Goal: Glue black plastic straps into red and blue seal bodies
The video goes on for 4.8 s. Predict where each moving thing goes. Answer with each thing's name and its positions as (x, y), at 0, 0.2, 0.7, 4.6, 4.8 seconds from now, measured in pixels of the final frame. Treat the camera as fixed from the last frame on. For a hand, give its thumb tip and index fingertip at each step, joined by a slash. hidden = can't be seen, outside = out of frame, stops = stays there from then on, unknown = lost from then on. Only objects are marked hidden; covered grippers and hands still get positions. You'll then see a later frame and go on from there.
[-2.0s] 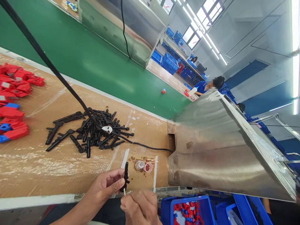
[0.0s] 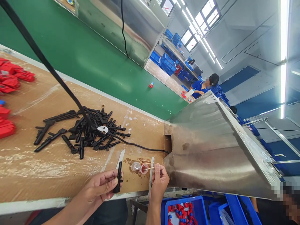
black plastic strap: (119, 176) (123, 178) (127, 179) hidden hidden
wooden glue swab: (150, 168) (155, 168) (137, 190) hidden hidden
left hand: (119, 180)/(122, 180) (123, 180)/(128, 178) (129, 182)/(132, 182) (23, 140)/(29, 128) (23, 140)/(32, 129)
right hand: (158, 164)/(153, 173) (161, 164)/(156, 170) (145, 188)/(137, 191) unknown

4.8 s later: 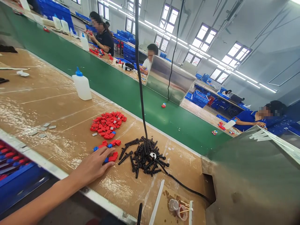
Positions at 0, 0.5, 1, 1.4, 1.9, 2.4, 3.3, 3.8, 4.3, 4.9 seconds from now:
black plastic strap: hidden (134, 223) (138, 223) (142, 209) (142, 213) (140, 214) (144, 211) (144, 211) (141, 212) (138, 213)
red and blue seal body: (111, 158) (111, 167) (112, 183) (128, 210) (130, 213) (130, 214) (119, 216) (126, 218) outside (128, 220)

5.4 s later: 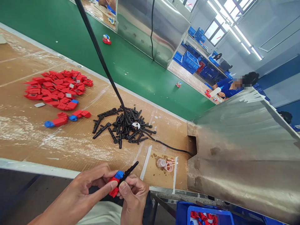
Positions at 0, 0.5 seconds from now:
right hand: (121, 184)/(118, 189) (121, 190)/(119, 196)

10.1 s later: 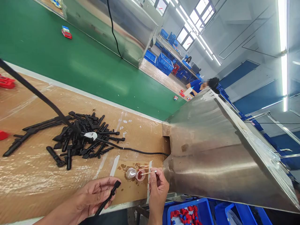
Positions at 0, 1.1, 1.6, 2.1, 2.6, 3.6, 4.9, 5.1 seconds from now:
wooden glue swab: (149, 173) (149, 173) (148, 180) (144, 183) (141, 187) (138, 195) (138, 196) (152, 187)
black plastic strap: (107, 198) (126, 201) (130, 199) (129, 200) (128, 201) (127, 202) (123, 204) (122, 205)
left hand: (112, 191)/(119, 184) (131, 194)/(132, 189) (134, 192)/(136, 186) (134, 192)/(136, 186) (133, 192)/(136, 188) (132, 195)/(135, 189) (129, 198)/(133, 193) (126, 198)/(131, 192)
right hand: (152, 171)/(146, 172) (157, 169)/(152, 176) (155, 176)/(152, 183) (150, 178)/(145, 186) (146, 188)/(139, 191) (140, 199)/(134, 203) (141, 195)/(137, 199) (157, 186)/(151, 192)

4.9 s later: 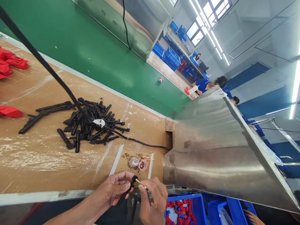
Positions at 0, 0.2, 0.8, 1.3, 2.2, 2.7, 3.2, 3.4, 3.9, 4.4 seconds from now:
wooden glue swab: (141, 184) (154, 178) (148, 166) hidden hidden hidden hidden hidden hidden hidden
black plastic strap: (127, 190) (126, 190) (125, 189) (124, 199) (135, 196) (122, 198) (105, 202) (104, 206) (102, 211) (94, 214)
red and blue seal body: (8, 112) (8, 112) (8, 112) (8, 112) (8, 112) (13, 110) outside (50, 174) (82, 191) (88, 194)
left hand: (133, 184)/(135, 181) (131, 185)/(134, 180) (129, 182)/(132, 178) (128, 192)/(130, 192) (88, 200)/(89, 202) (11, 111)/(27, 109) (1, 136)/(24, 126) (47, 178)/(66, 160) (79, 188)/(92, 175) (92, 191)/(97, 187)
right hand: (144, 184)/(140, 187) (159, 177)/(153, 182) (148, 165)/(147, 163) (140, 192)/(134, 188) (134, 196)/(128, 194) unknown

